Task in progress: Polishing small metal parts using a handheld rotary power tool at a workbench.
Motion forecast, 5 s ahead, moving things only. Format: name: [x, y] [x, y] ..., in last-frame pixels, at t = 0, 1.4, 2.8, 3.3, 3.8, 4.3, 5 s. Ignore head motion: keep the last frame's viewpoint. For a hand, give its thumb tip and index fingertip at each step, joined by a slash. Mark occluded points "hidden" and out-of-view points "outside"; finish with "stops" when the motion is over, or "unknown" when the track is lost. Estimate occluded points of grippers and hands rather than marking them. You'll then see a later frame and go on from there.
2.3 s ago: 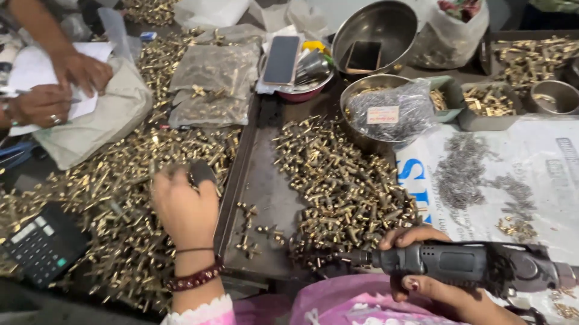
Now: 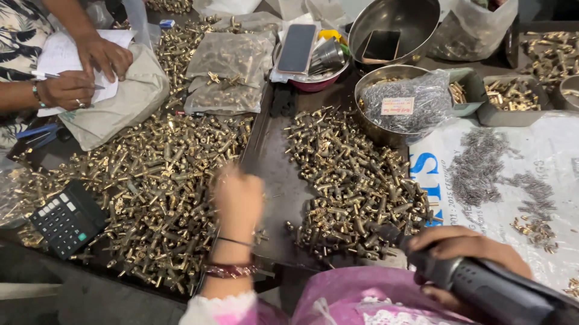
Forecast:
grey handheld rotary power tool: [489, 289] [479, 293] [491, 213] [479, 227] [463, 260] [477, 257] [500, 258]
small brass fitting: hidden hidden [366, 193] [362, 208] hidden hidden hidden
small brass fitting: hidden hidden hidden hidden hidden [328, 223] [355, 237]
left hand: [264, 188]/[262, 188] [287, 215]/[292, 198] [359, 164]/[377, 173] [356, 190]/[373, 189] [266, 187]/[265, 173] [326, 201]/[336, 213] [354, 204]/[384, 228]
right hand: [426, 289]/[434, 259] [414, 288]/[418, 255] [463, 227]/[457, 190] [463, 236]/[444, 205] [412, 272]/[416, 235] [421, 265]/[425, 227] [468, 277]/[454, 232]

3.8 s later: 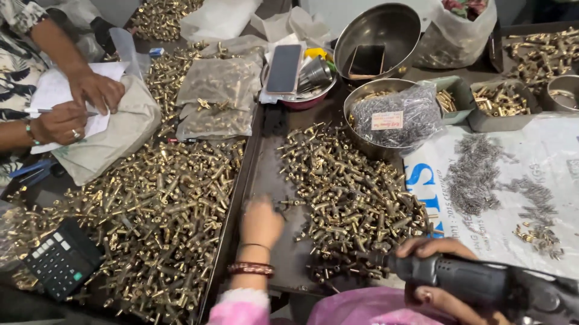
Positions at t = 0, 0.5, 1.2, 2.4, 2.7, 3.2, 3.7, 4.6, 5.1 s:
grey handheld rotary power tool: [470, 281] [484, 279] [508, 281] [494, 306] [491, 303] [473, 270] [474, 309] [468, 292] [474, 281]
small brass fitting: hidden [330, 246] [357, 266] hidden hidden hidden hidden hidden hidden
left hand: [265, 211]/[264, 197] [327, 223]/[338, 235] [353, 231]/[386, 253] [280, 221]/[272, 209] [277, 220]/[279, 205] [346, 221]/[361, 239] [351, 217]/[370, 234] [279, 238]/[273, 215] [278, 246]/[278, 239]
right hand: [420, 296]/[420, 257] [428, 290]/[428, 249] [477, 303]/[458, 253] outside/[438, 281] [439, 322]/[437, 277] [424, 284]/[423, 242] [413, 317]/[423, 286] [415, 299]/[419, 263] [420, 292]/[423, 254]

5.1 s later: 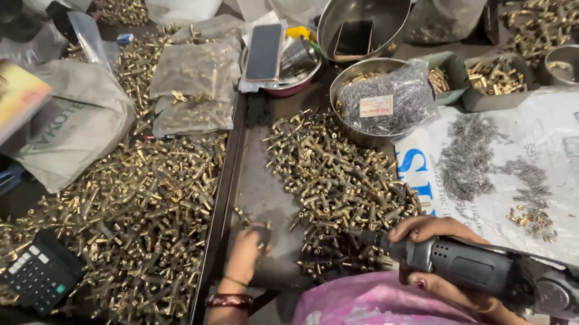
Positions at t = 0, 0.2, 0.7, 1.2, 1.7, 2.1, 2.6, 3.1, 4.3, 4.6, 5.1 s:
grey handheld rotary power tool: [466, 265] [465, 269] [471, 286] [474, 255] [469, 269] [463, 274] [457, 259] [455, 262] [380, 282] [375, 276] [489, 269]
small brass fitting: [262, 245] [306, 237] [332, 235] [333, 233] [321, 225] hidden hidden hidden hidden hidden hidden
small brass fitting: hidden hidden hidden hidden hidden hidden [283, 225] [330, 231] [350, 249] [346, 240] hidden
left hand: [269, 236]/[270, 229] [307, 221]/[311, 225] [322, 202]/[346, 229] [309, 201]/[339, 209] [292, 207]/[309, 213] [284, 223]/[278, 214] [271, 211]/[281, 210] [321, 204]/[338, 221] [352, 222]/[364, 236] [346, 218]/[361, 230] [234, 192]/[231, 190]
right hand: [413, 278]/[414, 240] [410, 283]/[411, 245] [417, 305]/[414, 261] [422, 277]/[421, 232] [414, 287]/[418, 245] [406, 282]/[414, 246] [408, 275]/[410, 236] [408, 284]/[403, 242] outside outside/[393, 322] [432, 271]/[435, 234]

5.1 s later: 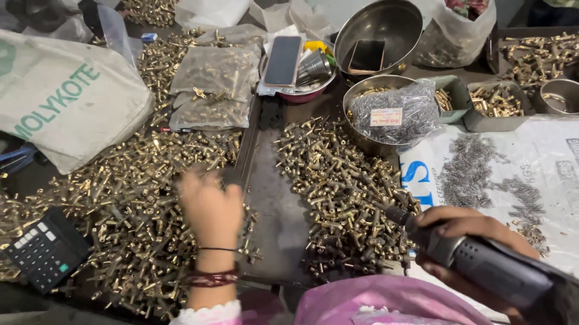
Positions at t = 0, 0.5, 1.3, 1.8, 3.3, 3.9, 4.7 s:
grey handheld rotary power tool: [489, 269] [486, 278] [477, 281] outside [470, 292] [462, 276] outside
small brass fitting: hidden hidden [342, 234] [346, 247] hidden hidden hidden
small brass fitting: hidden hidden hidden hidden hidden [327, 232] [346, 243]
left hand: [243, 183]/[239, 181] [314, 221]/[318, 201] [339, 206]/[356, 231] [338, 219]/[357, 233] [311, 238]/[316, 219] [323, 213]/[329, 211] [339, 212]/[359, 235]
right hand: [433, 269]/[439, 234] [430, 273]/[440, 244] [423, 298]/[423, 258] outside/[428, 296] [419, 292]/[424, 262] [413, 285]/[415, 248] outside/[429, 296]

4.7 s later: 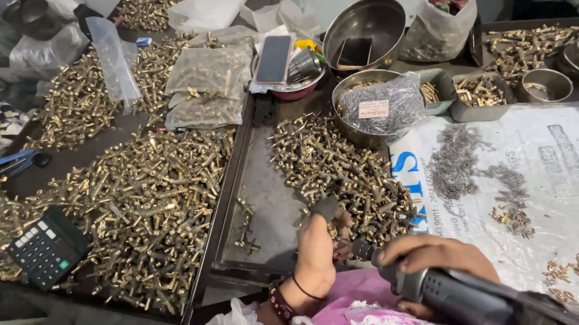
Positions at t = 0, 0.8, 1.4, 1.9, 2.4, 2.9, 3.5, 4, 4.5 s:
grey handheld rotary power tool: [457, 297] [375, 266] [438, 287] [445, 262] [435, 261] [449, 261] [448, 234] [449, 248] [447, 240]
left hand: [325, 202]/[345, 222] [340, 213]/[355, 232] [271, 199]/[280, 211] [302, 224]/[303, 205] [319, 211]/[329, 228] [320, 201]/[339, 221] [311, 208]/[333, 219] [310, 211]/[330, 216] [306, 235]/[298, 226]
right hand: [409, 304]/[404, 271] [412, 323]/[394, 308] [427, 290]/[402, 263] [397, 267]/[400, 237] [387, 279]/[387, 242] [403, 280]/[401, 240] [420, 247]/[407, 214] [410, 266]/[401, 224] [405, 256]/[404, 219]

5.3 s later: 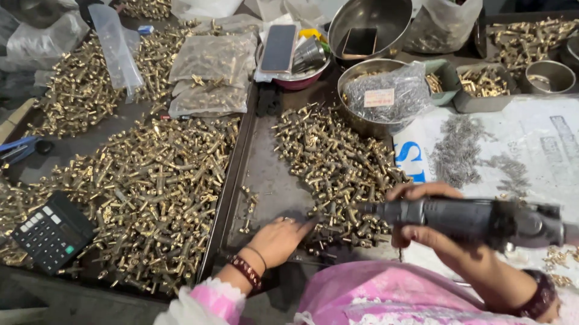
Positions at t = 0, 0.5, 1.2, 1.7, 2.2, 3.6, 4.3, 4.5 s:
grey handheld rotary power tool: [457, 218] [459, 198] [472, 197] [464, 244] [488, 221] [480, 205] [487, 207] [482, 200]
small brass fitting: hidden [306, 200] [340, 183] [344, 189] hidden hidden hidden hidden
left hand: [290, 239]/[310, 220] [305, 187]/[310, 179] [332, 152]/[360, 172] [353, 166]/[369, 182] [248, 164]/[244, 167] [336, 155]/[355, 181] [346, 156]/[364, 173] [342, 162]/[358, 170]
right hand: [410, 236]/[410, 200] [417, 214]/[419, 170] [432, 214]/[431, 175] [415, 252]/[418, 227] [431, 231]/[440, 198] [436, 224]/[436, 180] [448, 230]/[440, 188] [444, 223]/[436, 183]

